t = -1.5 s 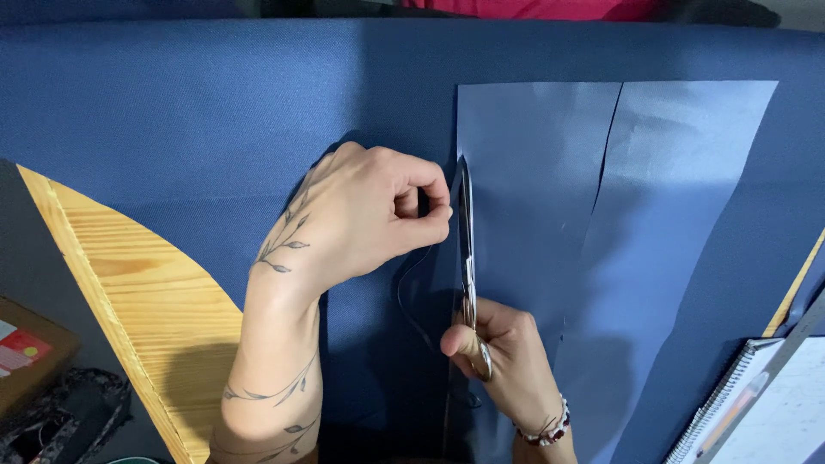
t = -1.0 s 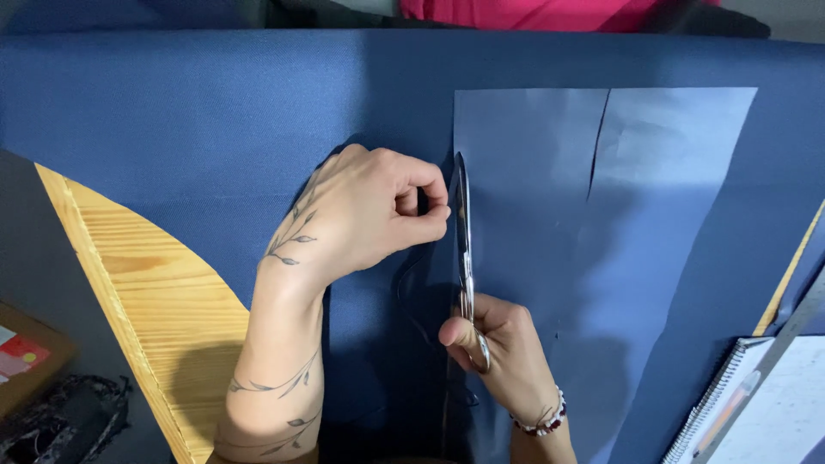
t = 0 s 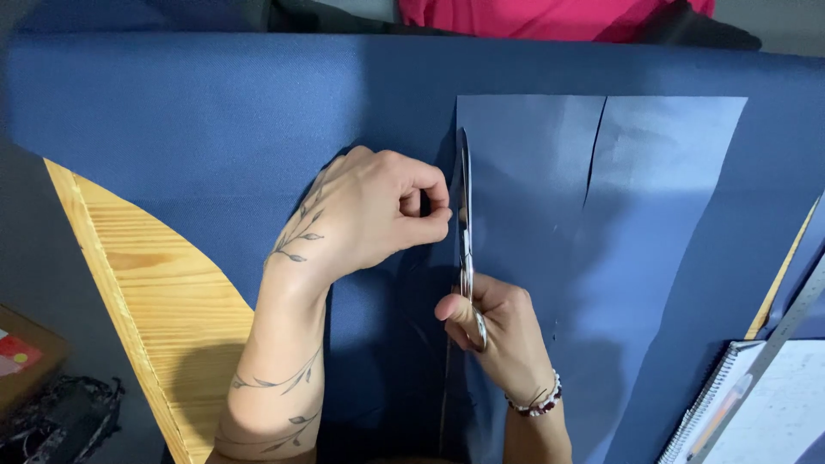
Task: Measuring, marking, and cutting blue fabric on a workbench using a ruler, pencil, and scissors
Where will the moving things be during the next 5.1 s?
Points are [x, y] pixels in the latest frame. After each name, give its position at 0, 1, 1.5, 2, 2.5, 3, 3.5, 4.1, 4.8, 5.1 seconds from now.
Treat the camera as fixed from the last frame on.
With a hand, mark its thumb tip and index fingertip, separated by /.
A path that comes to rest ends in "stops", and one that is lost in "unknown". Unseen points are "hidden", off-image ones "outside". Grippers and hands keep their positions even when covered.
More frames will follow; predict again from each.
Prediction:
metal scissors: [467, 247] [466, 237] [466, 220] [468, 215] [554, 279] [539, 333] [545, 351] stops
thin dark blue fabric trimming: [423, 277] [418, 276] [417, 276] [416, 281] [411, 266] [395, 406] [375, 380] outside outside hidden
left hand: [439, 221]/[430, 227] [437, 218]/[430, 225] [437, 218]/[431, 223] [438, 217]/[431, 223] [438, 225]/[431, 233] [367, 455]/[361, 448] [362, 404]/[362, 396] outside outside outside
right hand: [438, 298]/[462, 328] [438, 288]/[470, 323] [441, 274]/[476, 308] [436, 265]/[471, 298] [493, 309]/[511, 328] [523, 391]/[570, 361] [387, 368]/[393, 369] outside outside outside

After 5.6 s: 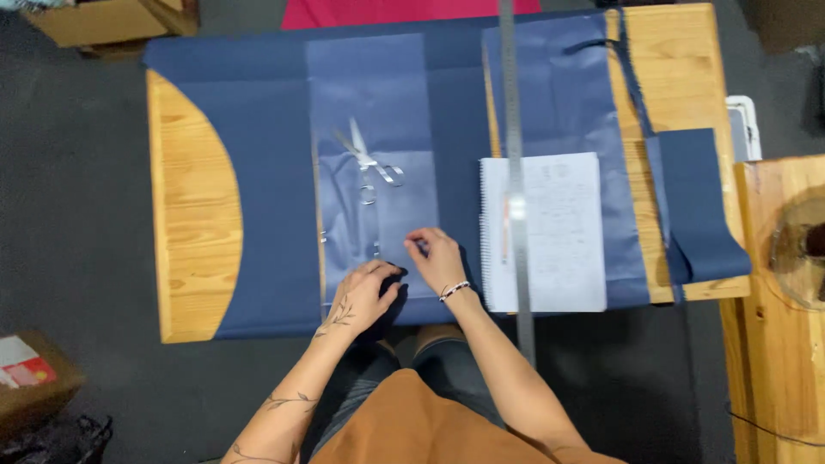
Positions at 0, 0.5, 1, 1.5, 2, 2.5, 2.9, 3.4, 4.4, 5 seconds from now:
metal scissors: [365, 161] [366, 163] [408, 203] [397, 237] [445, 219] [440, 199] stops
shiny blue fabric strip: [344, 174] [344, 174] [344, 174] [344, 174] [344, 174] [344, 174] [339, 147] [347, 146] [358, 180] [363, 179]
left hand: [399, 287]/[401, 275] [301, 296]/[290, 271] [308, 302]/[282, 249] [313, 288]/[297, 253] [330, 253]/[329, 240] [310, 168]/[308, 159] [322, 147]/[323, 159] [324, 151]/[323, 158] [339, 221]/[339, 220] [370, 251]/[368, 242]
right hand: [409, 243]/[410, 238] [374, 186]/[392, 166] [407, 228]/[417, 224] [376, 258]/[396, 271] [437, 246]/[449, 242] [361, 172]/[364, 163] [319, 166]/[330, 161] [330, 181]/[335, 183] [351, 259]/[353, 256] [385, 250]/[389, 254]

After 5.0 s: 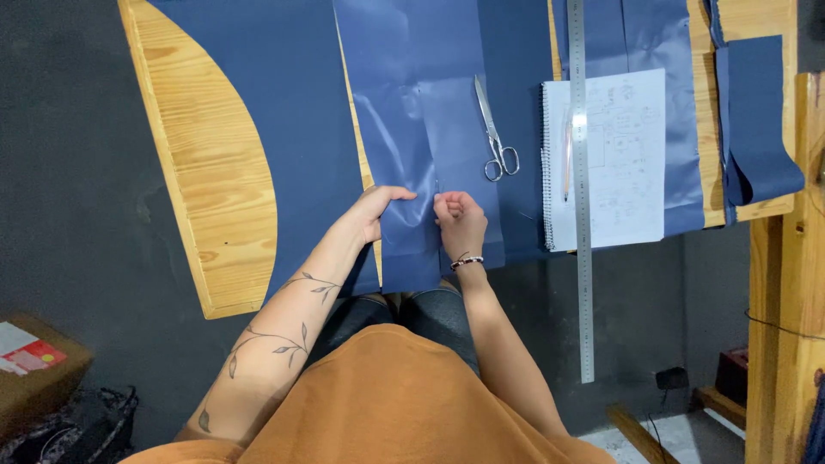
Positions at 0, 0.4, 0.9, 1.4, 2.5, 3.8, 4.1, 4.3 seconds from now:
shiny blue fabric strip: [391, 116] [390, 111] [387, 113] [377, 104] [377, 104] [360, 138] [291, 171] [229, 144]
left hand: [416, 199]/[405, 189] [413, 199]/[401, 191] [390, 188]/[373, 172] [407, 120]/[386, 64] [339, 40]/outside [359, 96]/[351, 88] [278, 132]/[264, 116] [183, 98]/[152, 82]
right hand: [436, 197]/[439, 200] [432, 215]/[438, 218] [524, 214]/[534, 211] [410, 93]/[422, 73] outside [519, 178]/[528, 165] [484, 169]/[497, 150] [482, 175]/[492, 163]

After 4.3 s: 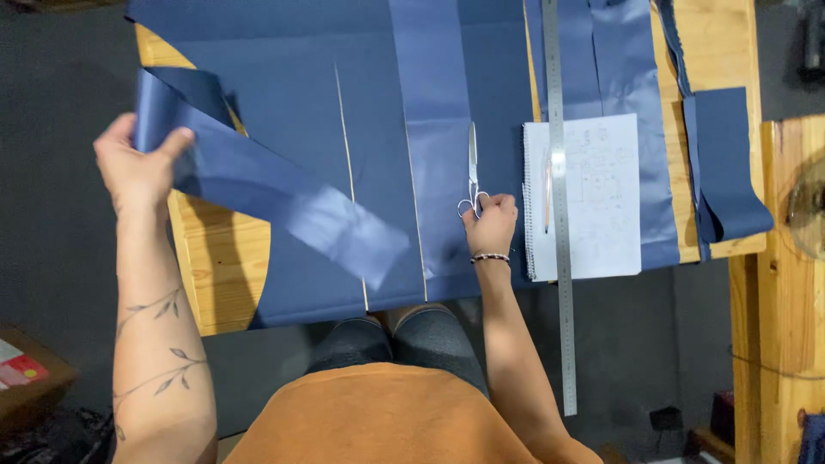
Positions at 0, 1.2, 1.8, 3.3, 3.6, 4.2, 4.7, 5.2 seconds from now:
metal scissors: [473, 180] [435, 211] [484, 128] [484, 144] stops
long steel ruler: [558, 161] [558, 161] [558, 161] [429, 82] [420, 102] [406, 115] [393, 112] [376, 114]
dark blue matte fabric strip: [380, 168] [380, 168] [367, 73] [370, 101] [369, 104] [369, 100] [374, 104] [377, 82]
left hand: [193, 133]/[166, 118] [387, 169]/[373, 109] [358, 74]/[364, 65] [371, 102]/[363, 84] [373, 84]/[362, 86] [361, 83]/[343, 77] [358, 91]/[348, 71] [356, 71]/[358, 51]
right hand: [469, 210]/[479, 199] [429, 238]/[449, 238] [492, 156]/[505, 140] [372, 23]/[373, 15] [388, 42]/[381, 34] [416, 40]/[416, 22] [422, 37]/[423, 21] [423, 38]/[414, 48]

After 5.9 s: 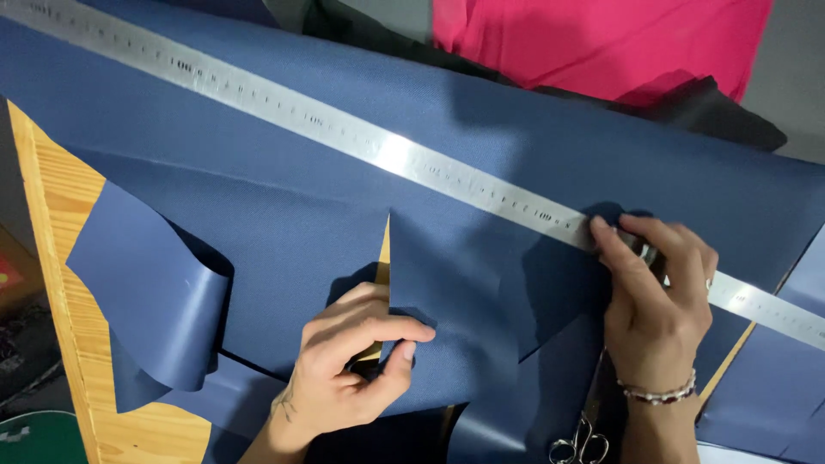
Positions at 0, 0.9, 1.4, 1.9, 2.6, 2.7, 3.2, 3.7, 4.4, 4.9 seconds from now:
long steel ruler: [477, 188] [496, 196] [534, 224] [527, 213] stops
dark blue matte fabric strip: [451, 335] [433, 301] [433, 301] [428, 296] [447, 293] [450, 290] [445, 286] [441, 279] [435, 264] [445, 258]
left hand: [413, 338]/[427, 335] [412, 184]/[432, 137] [410, 168]/[420, 165] [380, 162]/[404, 152] [401, 171]/[393, 165] [403, 163]/[392, 162] [402, 156]/[404, 142] [385, 161]/[403, 151] [402, 148]/[408, 145] [367, 127]/[387, 137]
right hand: [618, 239]/[602, 223] [570, 253]/[582, 215] [565, 260]/[569, 233] [542, 220]/[519, 199] [561, 181]/[548, 176] [556, 181]/[546, 174] [590, 211]/[603, 203] [545, 194]/[524, 184] [555, 166]/[539, 154] [540, 220]/[550, 193]

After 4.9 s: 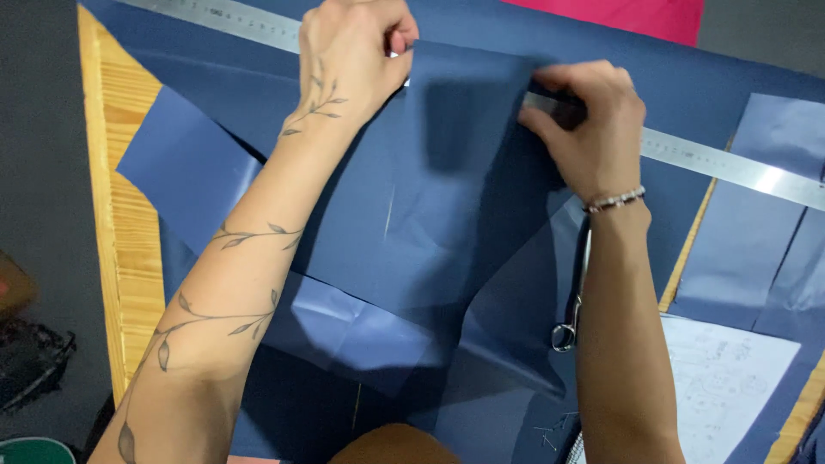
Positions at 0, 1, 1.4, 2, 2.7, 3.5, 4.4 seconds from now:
long steel ruler: [535, 103] [523, 110] [527, 91] [531, 99] [517, 100] stops
dark blue matte fabric strip: [451, 161] [433, 159] [436, 159] [446, 161] [446, 161] [458, 162] [462, 163]
left hand: [386, 40]/[403, 45] [401, 55]/[396, 47] [399, 60]/[392, 56] [396, 55]/[399, 57] [401, 52]/[393, 59] [384, 99]/[393, 76] [402, 120]/[404, 86]
right hand: [528, 110]/[534, 80] [622, 156]/[648, 133] [635, 125]/[657, 98] [557, 126]/[560, 90] [528, 87]/[533, 50] [526, 62]/[524, 65] [530, 59]/[524, 63]

